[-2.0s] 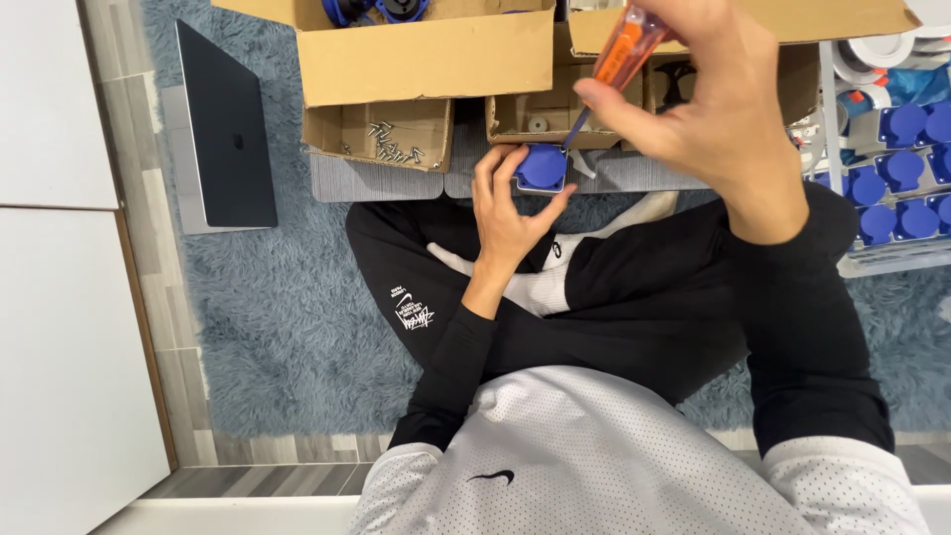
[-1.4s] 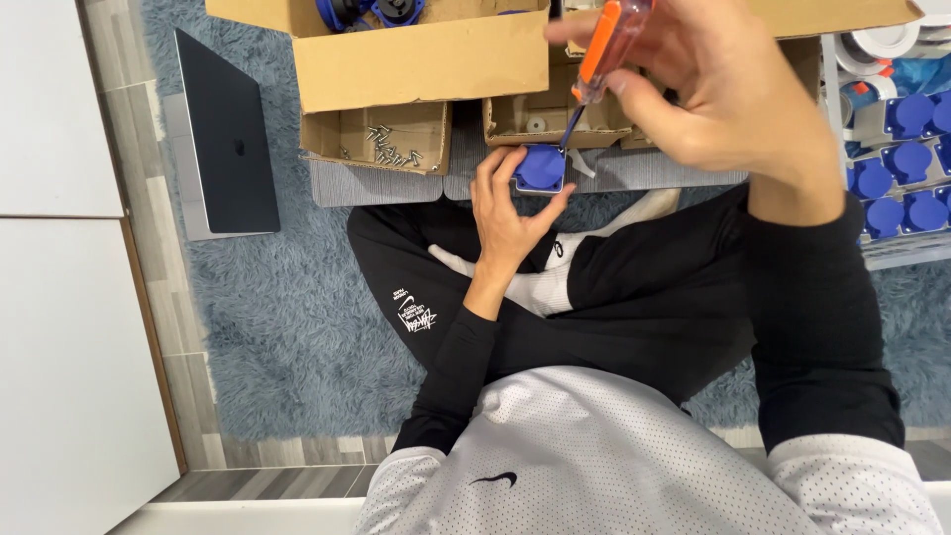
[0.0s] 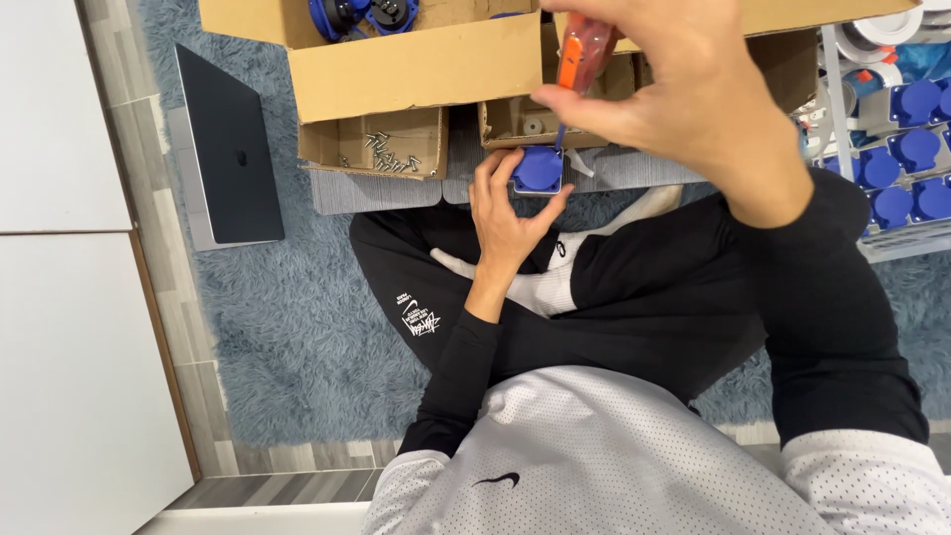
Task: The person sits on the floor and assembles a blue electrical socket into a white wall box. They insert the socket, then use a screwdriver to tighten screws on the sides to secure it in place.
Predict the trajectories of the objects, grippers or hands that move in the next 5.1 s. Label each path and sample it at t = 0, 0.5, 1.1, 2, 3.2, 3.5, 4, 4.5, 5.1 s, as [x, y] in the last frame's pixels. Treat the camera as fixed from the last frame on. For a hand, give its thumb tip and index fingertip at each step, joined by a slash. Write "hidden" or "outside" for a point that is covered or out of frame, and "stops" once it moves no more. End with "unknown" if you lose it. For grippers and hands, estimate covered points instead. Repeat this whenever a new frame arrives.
orange-handled screwdriver: [574, 71] [584, 78] [587, 86] [591, 85] [587, 84] [585, 87] [600, 87] [584, 81] [587, 90]
right hand: [534, 83]/[553, 8] [568, 100]/[559, 31] [523, 100]/[561, 28] [535, 77]/[566, 33] [537, 89]/[564, 21] [586, 93]/[557, 10] [525, 84]/[582, 28] [594, 93]/[560, 6] [523, 106]/[572, 31]

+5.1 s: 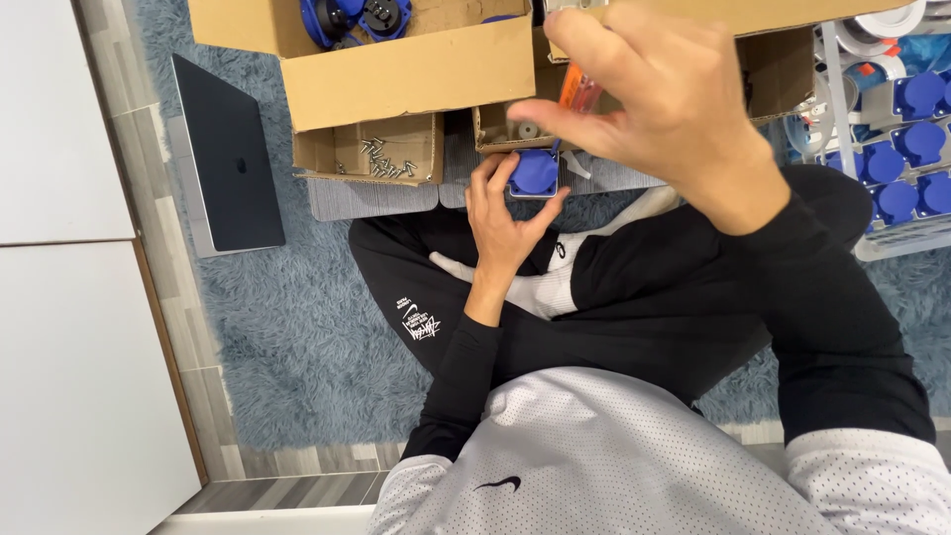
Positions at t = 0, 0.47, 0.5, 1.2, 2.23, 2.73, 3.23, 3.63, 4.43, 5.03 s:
orange-handled screwdriver: [575, 92] [575, 87] [573, 86] [569, 82] [643, 120] [686, 157] [717, 184] [408, 122] [648, 167] [684, 248]
small silver screw: hidden hidden hidden hidden hidden hidden hidden [322, 127] [469, 172] [523, 256]
left hand: [564, 190]/[513, 157] [564, 190]/[514, 158] [564, 190]/[514, 157] [562, 189]/[512, 158] [554, 191]/[508, 160] [541, 189]/[506, 154] [576, 196]/[527, 156] [556, 203]/[541, 176] [563, 231]/[497, 187] [520, 256]/[520, 247]
right hand: [512, 109]/[558, 33] [563, 107]/[546, 26] [558, 107]/[548, 25] [572, 101]/[557, 13] [674, 103]/[677, 84] unknown

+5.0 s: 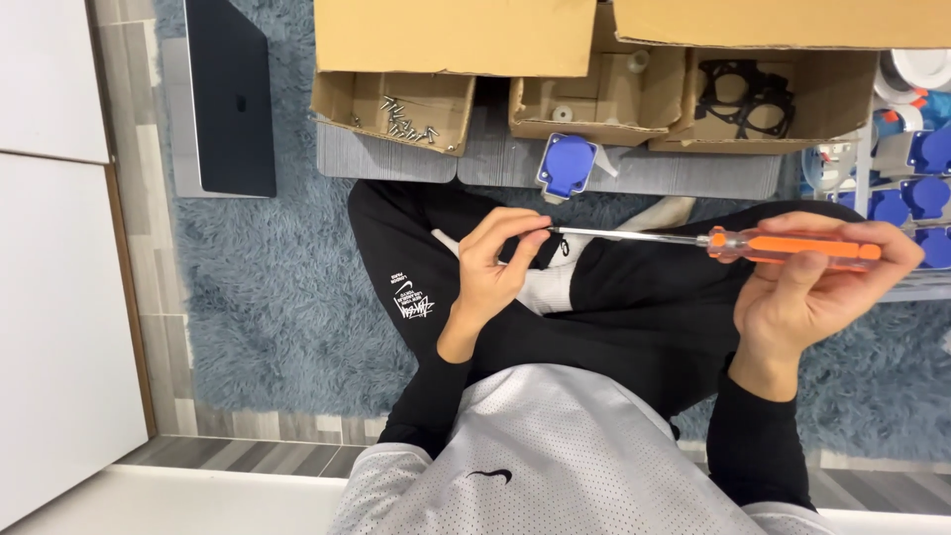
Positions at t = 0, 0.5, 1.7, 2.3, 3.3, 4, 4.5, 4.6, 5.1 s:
orange-handled screwdriver: [722, 244] [713, 257] [683, 147] [683, 136] [679, 148] [669, 144] [679, 143] [670, 143] [662, 142]
small silver screw: [550, 229] [555, 247] [590, 202] [591, 195] stops
left hand: [544, 231]/[546, 221] [551, 247]/[550, 243] [581, 196]/[563, 156] stops
right hand: [814, 251]/[847, 228] [774, 284]/[839, 250] [677, 146]/[760, 65] [622, 122]/[711, 63] [604, 124]/[678, 77] [663, 165]/[689, 49] [586, 141]/[707, 62] [587, 155]/[686, 62] [620, 148]/[653, 79]

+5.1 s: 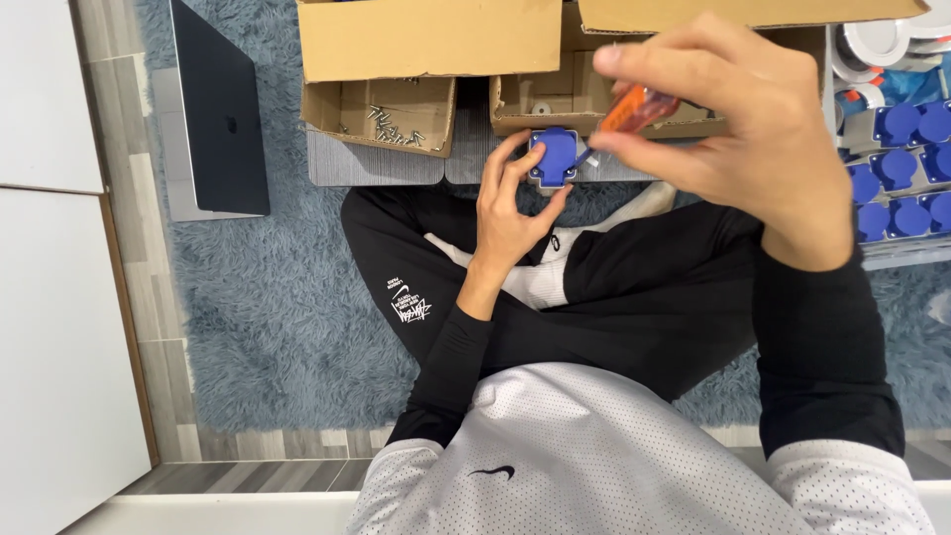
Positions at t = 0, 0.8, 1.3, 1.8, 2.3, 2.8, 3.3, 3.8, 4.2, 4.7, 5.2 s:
orange-handled screwdriver: [623, 117] [617, 134] [626, 131] [618, 129] [626, 122] [615, 126] [612, 130] [603, 139] [695, 125] [462, 94] [438, 81]
right hand: [586, 127]/[607, 59] [627, 141]/[594, 77] [549, 129]/[610, 71] [617, 159]/[595, 68] [557, 95]/[608, 67] [620, 136]/[594, 76] [584, 171]/[604, 75] [550, 159]/[623, 95] [744, 99]/[758, 65] [465, 110]/[515, 76] [451, 98]/[473, 65]

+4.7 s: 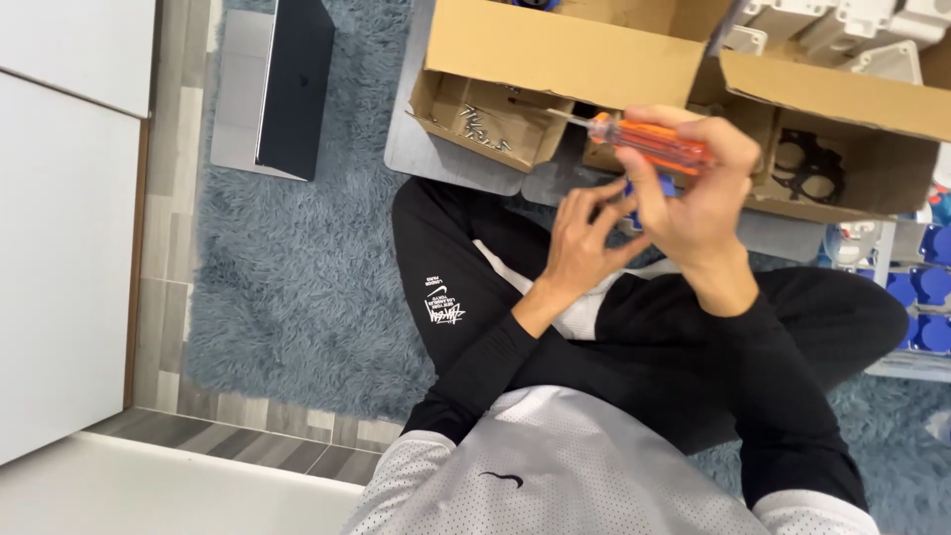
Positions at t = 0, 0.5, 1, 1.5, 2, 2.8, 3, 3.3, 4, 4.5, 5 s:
orange-handled screwdriver: [612, 131] [577, 108] [717, 197] [712, 293] [705, 302] [728, 315] [745, 317] [868, 260] [858, 160] [824, 149] [844, 152]
small silver screw: hidden hidden [543, 144] [572, 254] [579, 272] [608, 320] [631, 334] [657, 303] [745, 194] [715, 198] [756, 199]
left hand: [652, 230]/[634, 203] [659, 231]/[636, 205] [636, 255]/[598, 205] [567, 264]/[573, 237] [576, 277]/[579, 270] [609, 332]/[609, 316] [633, 275]/[629, 262] [674, 254]/[634, 193] [659, 243]/[651, 186] stops
right hand: [607, 146]/[678, 128] [581, 127]/[624, 104] [772, 220]/[828, 217] [769, 305]/[798, 300] [759, 312]/[789, 306] [757, 321]/[823, 285] [777, 318]/[841, 287] [913, 262]/outside [871, 155]/outside [770, 112]/[893, 85] [851, 160]/[867, 123]

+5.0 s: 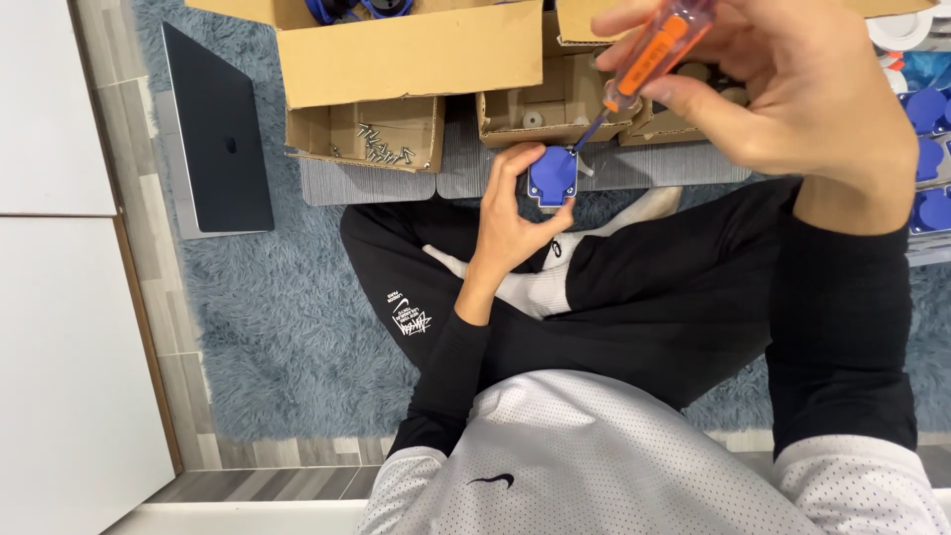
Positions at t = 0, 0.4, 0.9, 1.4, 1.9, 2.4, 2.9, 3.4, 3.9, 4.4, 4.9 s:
orange-handled screwdriver: [635, 77] [642, 70] [635, 86] [632, 87] [625, 103] [630, 88] [622, 103] [635, 91] [628, 89] [637, 93] [628, 92]
right hand: [647, 83]/[641, 41] [593, 62]/[687, 13] [655, 93]/[602, 15] [575, 85]/[631, 7] [647, 122]/[603, 31] [563, 87]/[622, 5] [635, 110]/[599, 29] [552, 81]/[635, 10] [631, 107]/outside [548, 98]/[635, 18] [607, 108]/[602, 25]

